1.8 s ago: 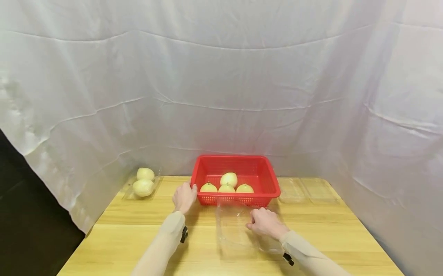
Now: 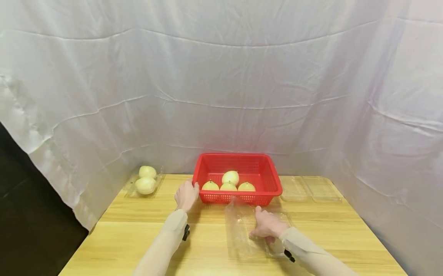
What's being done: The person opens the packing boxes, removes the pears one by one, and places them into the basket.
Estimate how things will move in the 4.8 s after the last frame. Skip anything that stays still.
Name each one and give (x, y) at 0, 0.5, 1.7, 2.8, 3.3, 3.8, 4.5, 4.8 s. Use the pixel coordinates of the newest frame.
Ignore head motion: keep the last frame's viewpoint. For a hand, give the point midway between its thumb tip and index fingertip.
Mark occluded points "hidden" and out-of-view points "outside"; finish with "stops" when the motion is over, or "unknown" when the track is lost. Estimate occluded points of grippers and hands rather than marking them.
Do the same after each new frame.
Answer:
clear plastic clamshell box: (261, 230) (260, 233) (302, 226) (325, 218) (332, 220) stops
left hand: (198, 183) (198, 183) (198, 182) (198, 183) (194, 180) (178, 185) (152, 190) (152, 189)
right hand: (254, 225) (259, 220) (307, 223) (319, 207) (295, 190) (273, 190) (269, 196) (269, 195)

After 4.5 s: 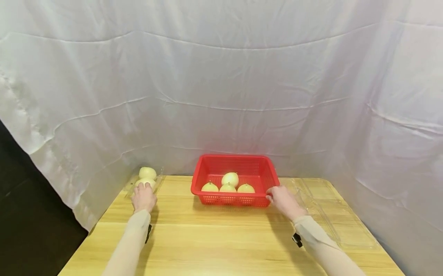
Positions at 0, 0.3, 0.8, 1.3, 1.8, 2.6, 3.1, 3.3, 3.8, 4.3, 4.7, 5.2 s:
clear plastic clamshell box: (145, 182) (146, 182) (150, 186) (151, 189) (161, 198) (171, 212) (178, 220) (182, 224) (191, 226) (205, 227) (215, 227) (223, 226)
pale yellow pear: (147, 174) (148, 174) (152, 179) (154, 181) (166, 191) (180, 210) (186, 224) (188, 230) (196, 233) (208, 234) (217, 235) (225, 233)
pale yellow pear: (145, 184) (146, 184) (152, 189) (151, 192) (156, 205) (160, 217) (168, 216) (174, 217) (185, 217) (201, 215) (215, 216) (220, 214)
left hand: (152, 191) (152, 190) (156, 191) (156, 187) (161, 197) (170, 204) (170, 210) (176, 211) (182, 212) (195, 210) (208, 212) (214, 212)
right hand: (268, 198) (268, 197) (268, 197) (268, 197) (267, 197) (267, 197) (267, 196) (267, 196) (267, 196) (268, 198) (258, 197) (225, 228)

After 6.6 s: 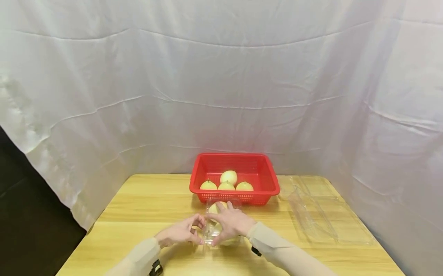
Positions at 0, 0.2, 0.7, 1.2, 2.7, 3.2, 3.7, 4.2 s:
left hand: (206, 233) (207, 235) (207, 238) (206, 237) (211, 205) stops

